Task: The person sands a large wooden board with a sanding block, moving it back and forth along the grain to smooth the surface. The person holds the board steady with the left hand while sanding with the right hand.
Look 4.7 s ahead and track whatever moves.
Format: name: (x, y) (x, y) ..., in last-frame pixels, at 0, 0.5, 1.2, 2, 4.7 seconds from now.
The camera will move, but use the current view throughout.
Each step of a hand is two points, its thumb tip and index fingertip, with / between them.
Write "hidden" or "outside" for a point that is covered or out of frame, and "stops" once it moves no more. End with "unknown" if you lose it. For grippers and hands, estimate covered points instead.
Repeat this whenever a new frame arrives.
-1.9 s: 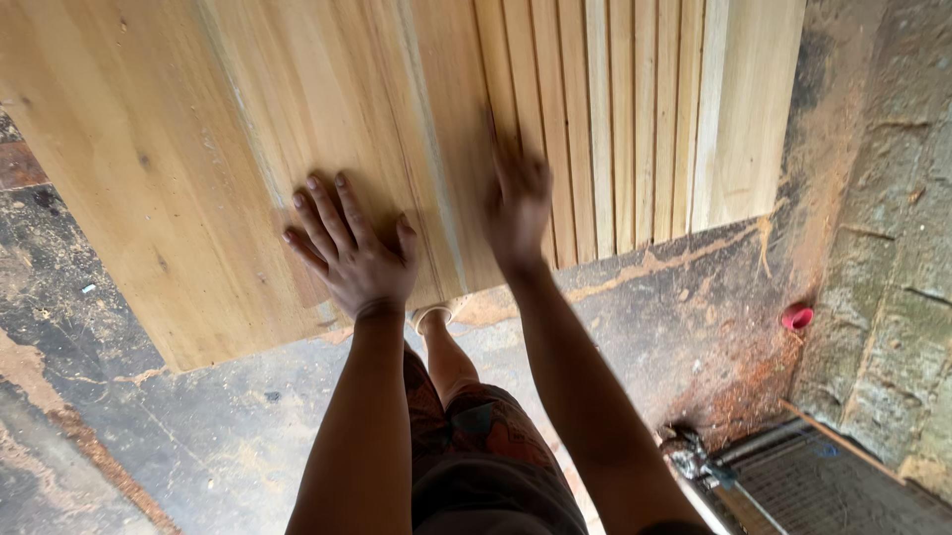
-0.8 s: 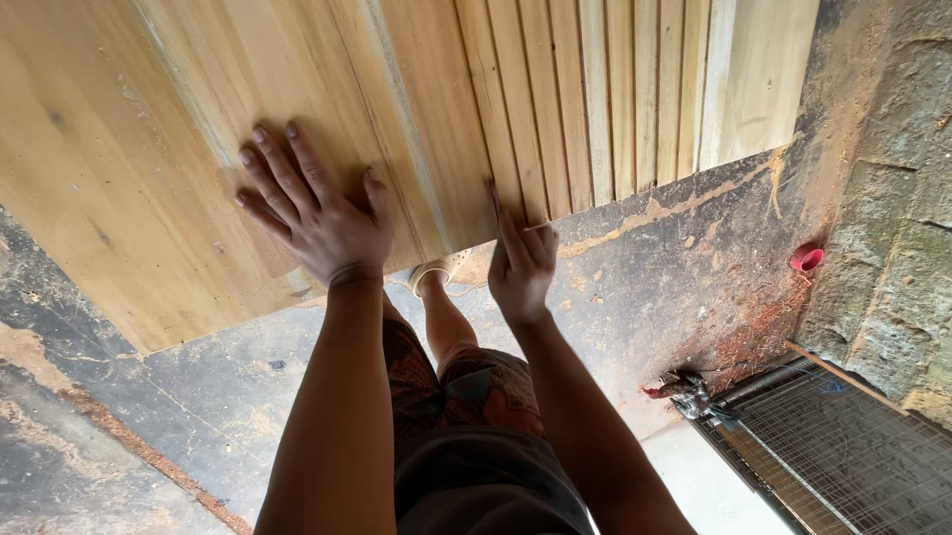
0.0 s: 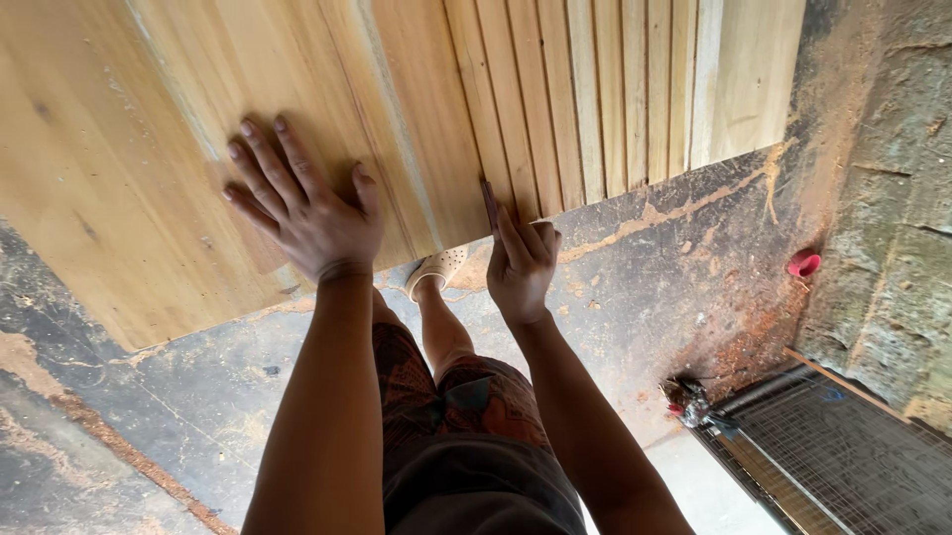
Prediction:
folded reddish-brown sandpaper: (488, 201) (484, 181) (446, 40) outside hidden
left hand: (352, 158)/(272, 118) (349, 156)/(269, 113) (347, 149)/(263, 103) (350, 148)/(263, 101) (355, 145)/(270, 96)
right hand: (499, 217)/(498, 193) (504, 208)/(497, 179) (467, 94)/(453, 45) (462, 50)/outside outside

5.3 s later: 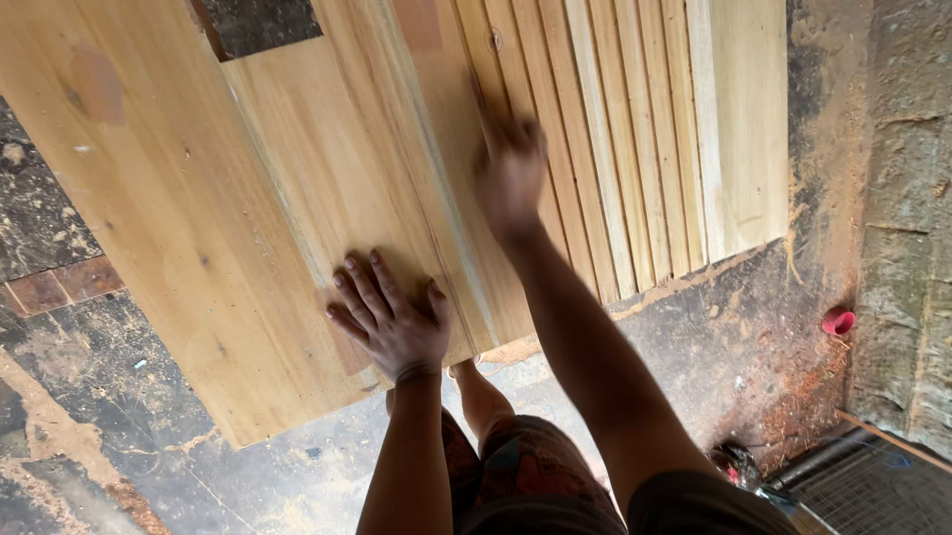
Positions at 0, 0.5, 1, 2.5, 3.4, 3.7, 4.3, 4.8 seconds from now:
folded reddish-brown sandpaper: (476, 89) (477, 102) (456, 28) (509, 220) (552, 319) (552, 301) (538, 283) (538, 283)
left hand: (430, 283)/(370, 257) (429, 284)/(369, 257) (428, 286)/(368, 258) (427, 274)/(363, 250) (437, 256)/(389, 222) (490, 252)/(452, 203) (485, 253)/(446, 206) (484, 253)/(447, 208)
right hand: (499, 136)/(479, 87) (494, 153)/(479, 101) (479, 62)/(467, 33) (525, 268)/(518, 242) (558, 352)/(558, 335) (561, 334)/(559, 319) (551, 315)/(544, 291) (553, 328)/(547, 308)

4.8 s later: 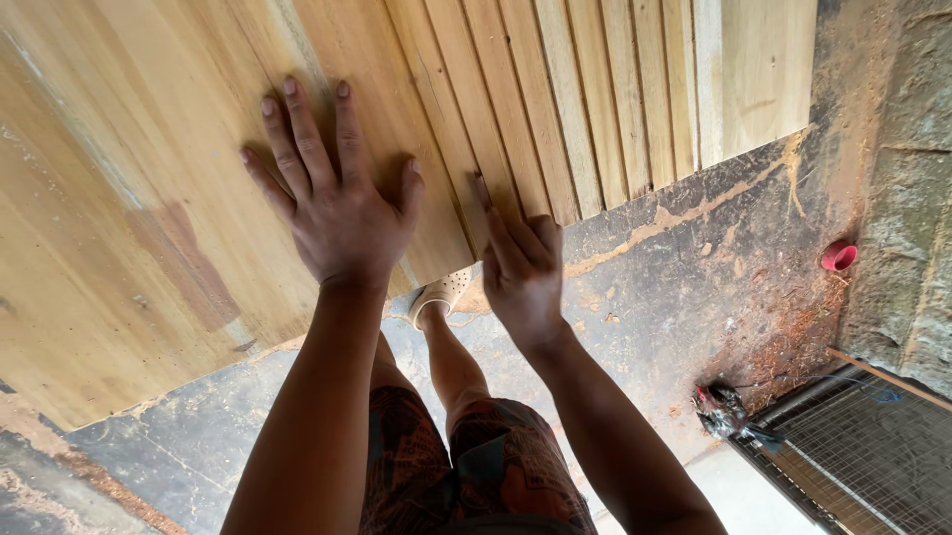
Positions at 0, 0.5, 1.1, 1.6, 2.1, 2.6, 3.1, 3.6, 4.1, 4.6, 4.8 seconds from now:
folded reddish-brown sandpaper: (482, 192) (490, 215) (466, 146) (442, 85) (429, 25) outside (431, 52) (471, 141) (492, 214) (528, 242) (525, 220)
right hand: (505, 252)/(494, 224) (504, 244)/(493, 217) (489, 197)/(479, 173) (468, 142)/(453, 111) (465, 89)/(454, 56) (455, 66)/(441, 28) (463, 112)/(446, 80) (490, 196)/(487, 168) (505, 246)/(503, 226) (539, 275)/(543, 256) (531, 238)/(530, 214)

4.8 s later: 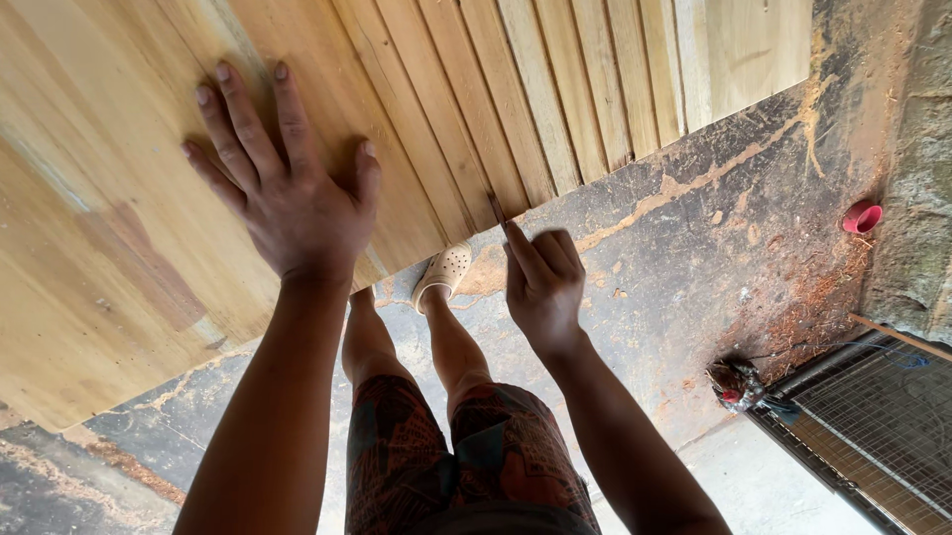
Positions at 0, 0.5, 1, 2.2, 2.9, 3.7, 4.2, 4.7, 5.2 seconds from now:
folded reddish-brown sandpaper: (497, 210) (471, 157) (472, 155) (435, 77) (444, 88) (467, 221) (459, 210) (469, 230) (511, 228)
left hand: (362, 136)/(275, 68) (359, 139)/(272, 65) (354, 135)/(271, 59) (347, 133)/(264, 58) (354, 132)/(261, 53) (354, 128)/(267, 58) (354, 130)/(263, 58) (354, 127)/(266, 53) (356, 124)/(265, 48)
right hand: (506, 229)/(501, 203) (497, 209)/(484, 181) (491, 198)/(477, 175) (459, 113)/(436, 82) (465, 142)/(454, 123) (476, 241)/(472, 220) (481, 263)/(472, 232) (476, 248)/(469, 219) (515, 252)/(515, 227)

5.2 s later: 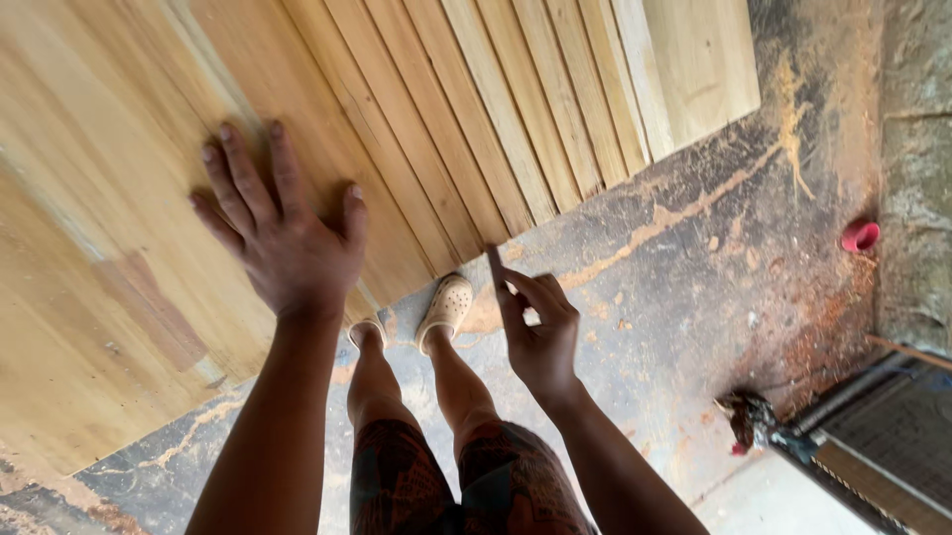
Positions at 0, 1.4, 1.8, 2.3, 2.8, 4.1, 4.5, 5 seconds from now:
folded reddish-brown sandpaper: (495, 266) (456, 39) (459, 37) (459, 25) (454, 20) hidden hidden hidden
left hand: (353, 184)/(274, 127) outside outside outside outside (410, 174)/(390, 161) (418, 197)/(400, 183) (425, 181)/(410, 163)
right hand: (501, 288)/(499, 266) (470, 64)/(460, 50) (466, 47)/(458, 31) (473, 48)/(466, 37) (471, 44)/(463, 30) outside outside outside

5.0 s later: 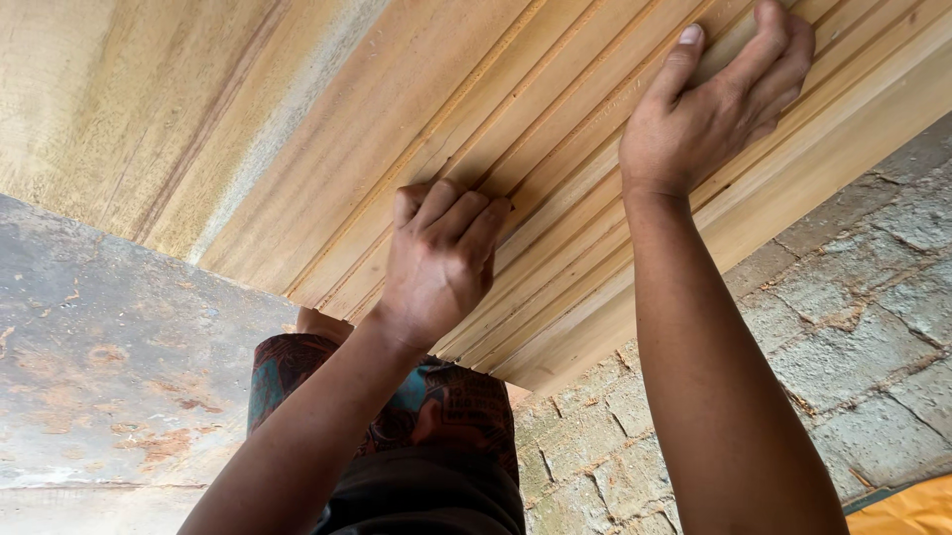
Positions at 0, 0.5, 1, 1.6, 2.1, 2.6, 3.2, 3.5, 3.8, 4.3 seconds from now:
left hand: (486, 224)/(504, 206) (486, 221)/(507, 202) (499, 217)/(516, 216) (514, 207)/(528, 194) (508, 206)/(527, 191) stops
right hand: (695, 45)/(769, 4) (699, 44)/(779, 4) (718, 28)/(812, 7) (713, 29)/outside (713, 15)/outside (719, 4)/outside outside outside stops

